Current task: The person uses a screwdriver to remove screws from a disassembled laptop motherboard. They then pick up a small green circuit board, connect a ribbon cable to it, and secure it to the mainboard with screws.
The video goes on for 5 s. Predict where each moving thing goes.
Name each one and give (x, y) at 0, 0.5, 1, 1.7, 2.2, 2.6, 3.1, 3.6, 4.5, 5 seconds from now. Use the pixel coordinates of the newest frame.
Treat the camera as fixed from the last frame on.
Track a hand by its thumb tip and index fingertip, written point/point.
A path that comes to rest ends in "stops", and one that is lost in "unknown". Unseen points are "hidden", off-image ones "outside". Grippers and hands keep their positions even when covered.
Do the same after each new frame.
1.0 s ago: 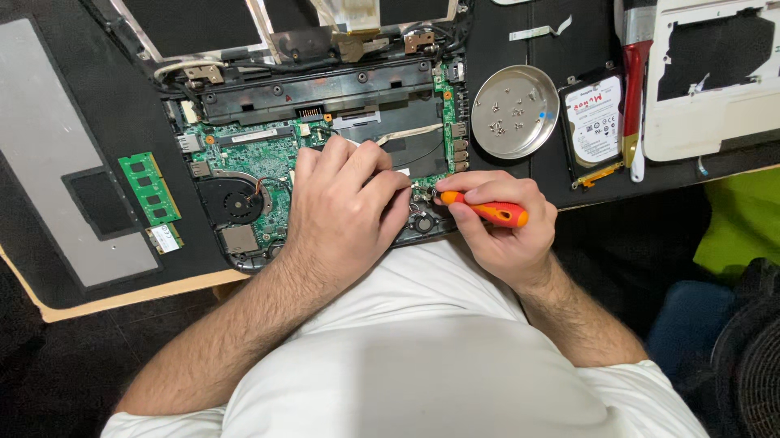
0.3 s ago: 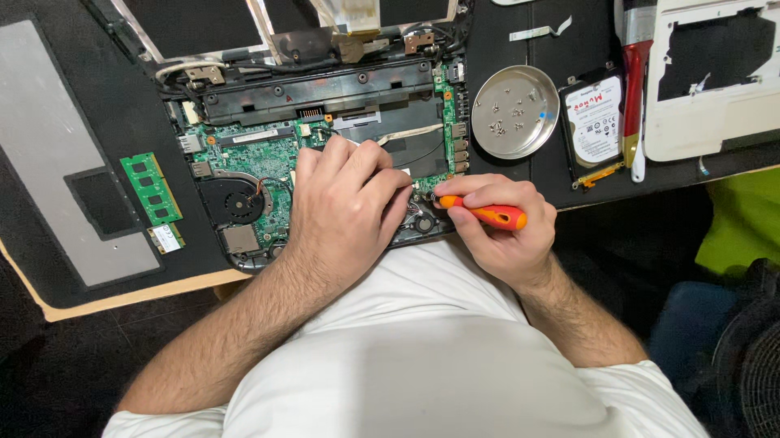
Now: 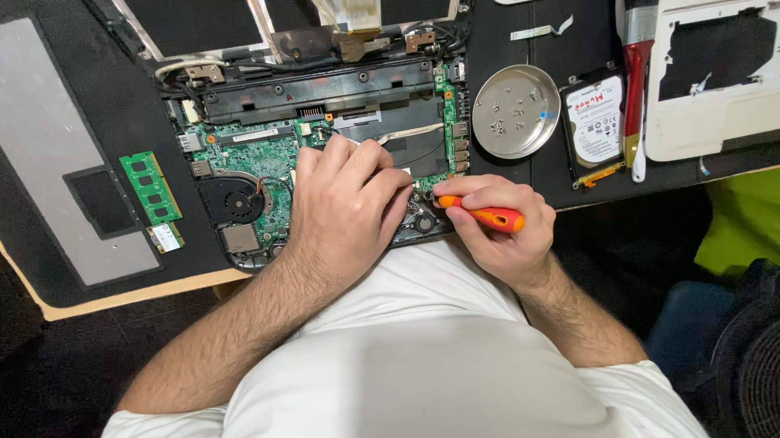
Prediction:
orange and red screwdriver: (481, 214) (482, 212) (483, 207) (484, 215) (482, 218) (478, 217) (527, 218) (475, 230) (465, 214) (459, 216)
left hand: (405, 181)/(403, 184) (406, 181)/(403, 183) (406, 180)/(402, 184) (406, 181)/(404, 183) (406, 181)/(403, 184) (406, 180)/(403, 183) (403, 184)/(410, 188) (424, 206)/(405, 214) (420, 197)/(409, 202) (420, 190)/(406, 203)
right hand: (447, 204)/(466, 202) (449, 202)/(467, 202) (448, 200)/(468, 199) (449, 204)/(468, 205) (450, 205)/(467, 207) (445, 204)/(464, 204) (507, 210)/(520, 207) (443, 203)/(468, 222) (438, 190)/(456, 209) (434, 192)/(451, 209)

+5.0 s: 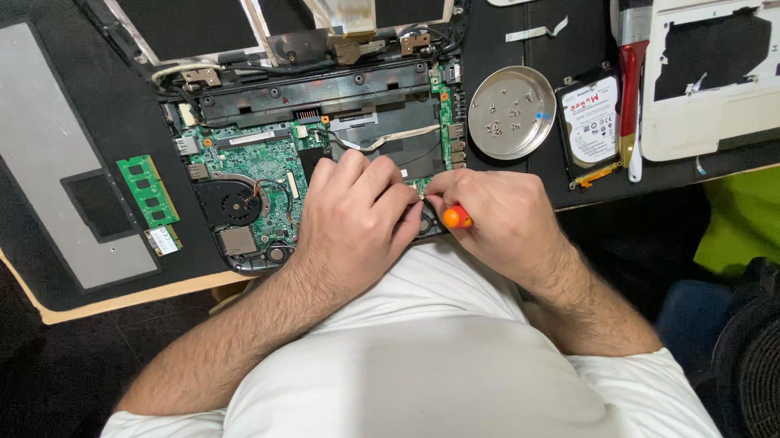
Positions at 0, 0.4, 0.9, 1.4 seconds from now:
orange and red screwdriver: (457, 218) (456, 215) (454, 214) (494, 205)
right hand: (432, 194)/(448, 210) (430, 195)/(450, 208) (428, 201)/(449, 207) (445, 198)/(474, 209)

